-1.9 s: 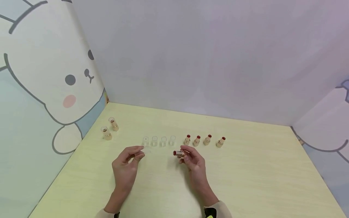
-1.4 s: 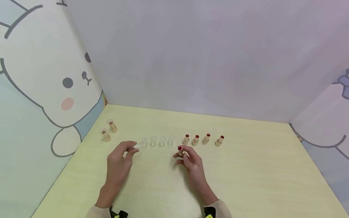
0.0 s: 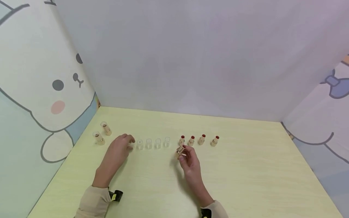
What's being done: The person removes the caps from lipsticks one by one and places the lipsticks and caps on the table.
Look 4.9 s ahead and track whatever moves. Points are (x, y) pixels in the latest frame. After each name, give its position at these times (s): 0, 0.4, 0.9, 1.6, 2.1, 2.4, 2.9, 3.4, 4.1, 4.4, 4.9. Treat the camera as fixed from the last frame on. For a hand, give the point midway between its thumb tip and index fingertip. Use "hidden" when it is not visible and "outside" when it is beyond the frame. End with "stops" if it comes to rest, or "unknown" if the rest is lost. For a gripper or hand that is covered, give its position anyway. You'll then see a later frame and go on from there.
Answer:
gold lipstick with red tip: (181, 150) (184, 150) (203, 143) (220, 141) (226, 140) (225, 140) (225, 143) stops
gold lipstick with red tip: (99, 139) (99, 139) (99, 139) (99, 139) (99, 139) (99, 139) (101, 140) (101, 141) (106, 138) (120, 140) (139, 144)
clear plastic lipstick cap: (97, 136) (97, 136) (97, 136) (97, 136) (97, 136) (97, 136) (98, 136) (97, 136) (101, 133) (113, 135) (132, 138)
left hand: (130, 147) (131, 148) (131, 147) (106, 138) (92, 138) (98, 137) (98, 137) (97, 137) (101, 133) (114, 134) (132, 139)
right hand: (180, 154) (183, 153) (205, 145) (222, 142) (228, 142) (228, 142) (227, 144) (228, 146) (240, 149) (239, 146) (220, 138)

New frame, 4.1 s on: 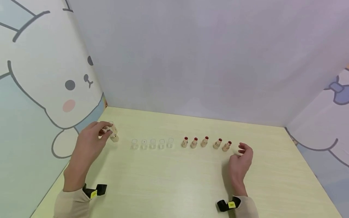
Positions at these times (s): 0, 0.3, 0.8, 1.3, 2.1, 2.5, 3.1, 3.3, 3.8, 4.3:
gold lipstick with red tip: (113, 136) (126, 138) (145, 142) (169, 148) (181, 153) stops
clear plastic lipstick cap: (109, 131) (120, 133) (138, 136) (161, 143) (173, 150) stops
left hand: (109, 131) (120, 132) (138, 137) (161, 144) (174, 154) stops
right hand: (242, 152) (241, 149) (223, 139) (192, 152) (183, 157) stops

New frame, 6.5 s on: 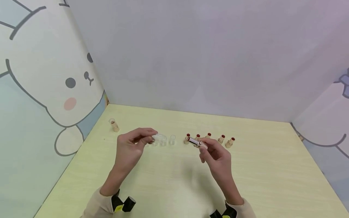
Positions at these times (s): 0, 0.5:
clear plastic lipstick cap: (158, 137) (151, 132)
left hand: (154, 137) (144, 132)

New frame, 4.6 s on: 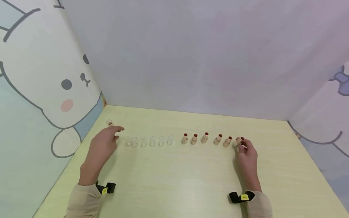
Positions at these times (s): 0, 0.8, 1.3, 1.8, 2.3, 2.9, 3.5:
gold lipstick with red tip: (111, 124) (111, 124) (112, 126) (114, 128) (114, 129) (114, 130) (136, 131)
clear plastic lipstick cap: (110, 122) (110, 122) (110, 123) (111, 124) (109, 126) (108, 127) (128, 128)
left hand: (117, 135) (111, 123) (113, 121) (112, 124) (110, 126) (112, 128) (133, 129)
right hand: (243, 144) (243, 146) (243, 146) (243, 147) (244, 147) (245, 152) (241, 159)

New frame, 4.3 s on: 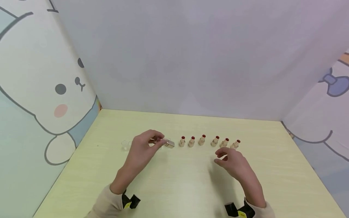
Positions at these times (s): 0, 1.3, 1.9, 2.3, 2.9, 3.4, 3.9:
gold lipstick with red tip: (167, 143) (185, 155) (187, 153) (188, 154) (191, 151) (198, 149) (208, 145)
clear plastic lipstick cap: (159, 140) (177, 153) (173, 149) (171, 144) (164, 139) (159, 135) (151, 131)
left hand: (165, 143) (183, 156) (178, 151) (171, 146) (165, 141) (158, 137) (149, 133)
right hand: (216, 160) (184, 160) (189, 158) (189, 158) (192, 156) (197, 153) (209, 149)

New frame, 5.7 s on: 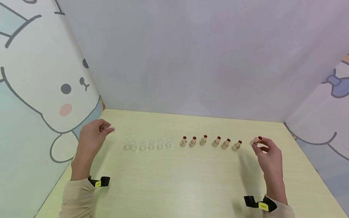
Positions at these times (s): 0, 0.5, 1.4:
gold lipstick with red tip: (256, 140) (255, 145) (250, 150)
clear plastic lipstick cap: (111, 128) (114, 138) (117, 143)
left hand: (109, 129) (114, 140) (118, 145)
right hand: (259, 143) (257, 148) (253, 153)

